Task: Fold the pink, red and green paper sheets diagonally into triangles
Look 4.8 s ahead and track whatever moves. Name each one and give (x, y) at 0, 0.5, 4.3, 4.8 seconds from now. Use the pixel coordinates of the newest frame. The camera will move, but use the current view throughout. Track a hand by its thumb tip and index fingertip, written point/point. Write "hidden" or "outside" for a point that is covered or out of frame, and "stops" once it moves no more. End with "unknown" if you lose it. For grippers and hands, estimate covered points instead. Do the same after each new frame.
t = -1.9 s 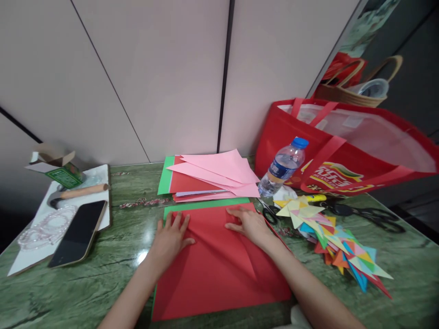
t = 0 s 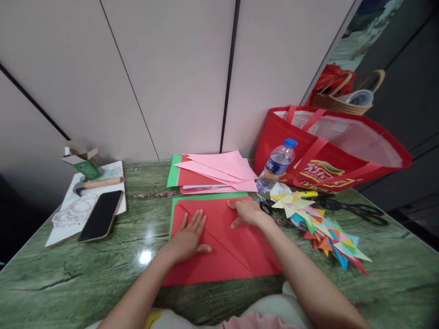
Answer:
red paper sheet: (232, 229) (232, 229) (217, 166) (217, 166)
red paper sheet: (202, 268) (202, 268) (212, 241) (216, 237)
left hand: (211, 248)/(207, 218) (191, 220)/(183, 201) (197, 249)/(195, 256) (192, 217)/(196, 207)
right hand: (235, 229)/(229, 204) (234, 230)/(228, 204) (201, 250)/(204, 230) (210, 234)/(216, 238)

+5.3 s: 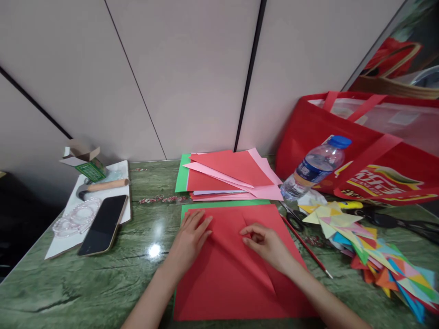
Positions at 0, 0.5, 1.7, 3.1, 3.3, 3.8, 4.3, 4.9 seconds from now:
right hand: (243, 237)/(241, 237) (250, 226)/(245, 226) (252, 224)/(248, 219) (252, 223)/(247, 218) (252, 223)/(247, 218) (252, 223)/(247, 218) (251, 222)/(246, 215) (253, 221)/(247, 210)

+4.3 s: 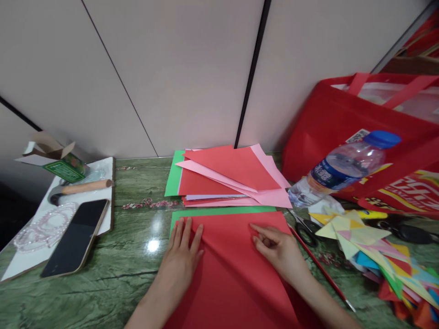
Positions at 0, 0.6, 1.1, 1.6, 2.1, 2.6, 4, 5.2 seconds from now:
red paper sheet: (247, 262) (247, 262) (247, 262) (247, 261) (249, 261) (249, 261) (256, 263) (256, 267)
left hand: (199, 246)/(202, 226) (198, 246)/(202, 227) (198, 246)/(202, 226) (198, 248)/(203, 227) (198, 247)/(201, 226) (198, 247)/(200, 226) (255, 327)/(249, 265) (228, 305)/(224, 244)
right hand: (254, 237)/(247, 226) (255, 233)/(249, 219) (256, 234)/(249, 219) (256, 233)/(249, 219) (257, 232)/(249, 219) (255, 233)/(249, 220) (253, 236)/(249, 219) (271, 286)/(250, 217)

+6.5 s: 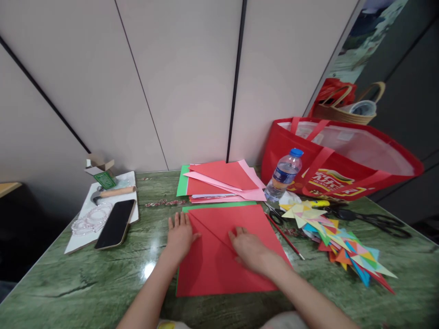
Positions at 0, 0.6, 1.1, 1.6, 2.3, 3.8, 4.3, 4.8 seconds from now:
red paper sheet: (237, 234) (230, 202) (225, 163) (230, 175) stops
red paper sheet: (208, 270) (208, 270) (208, 270) (227, 243) (226, 248) (233, 236) (232, 232) (232, 228)
left hand: (196, 235)/(188, 217) (199, 301)/(220, 247) (200, 303)/(220, 251) (205, 268)/(206, 275) (215, 264)/(204, 263) (198, 231)/(211, 218) (205, 238)/(207, 216) (204, 239)/(206, 219)
right hand: (241, 255)/(232, 236) (250, 218)/(239, 207) (232, 173)/(221, 165) (226, 263)/(229, 259) (232, 264)/(232, 271) (234, 218)/(231, 219) (239, 215)/(232, 211) (240, 213)/(233, 211)

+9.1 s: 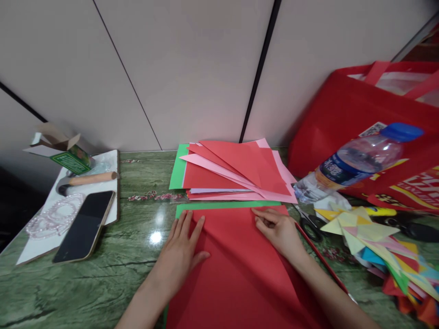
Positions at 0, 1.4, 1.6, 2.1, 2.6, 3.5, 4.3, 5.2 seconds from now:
red paper sheet: (250, 254) (250, 253) (249, 253) (257, 255) (259, 259) (256, 261) (255, 256) (254, 256)
left hand: (204, 251)/(204, 219) (206, 253)/(204, 220) (205, 254)/(203, 220) (210, 257)/(203, 221) (254, 328)/(246, 254) outside/(289, 321) (197, 238)/(196, 212) (200, 241)/(190, 214)
right hand: (257, 218)/(250, 211) (257, 218)/(250, 212) (257, 217)/(249, 212) (251, 230)/(249, 214) (255, 239)/(252, 225) (267, 273)/(249, 211) stops

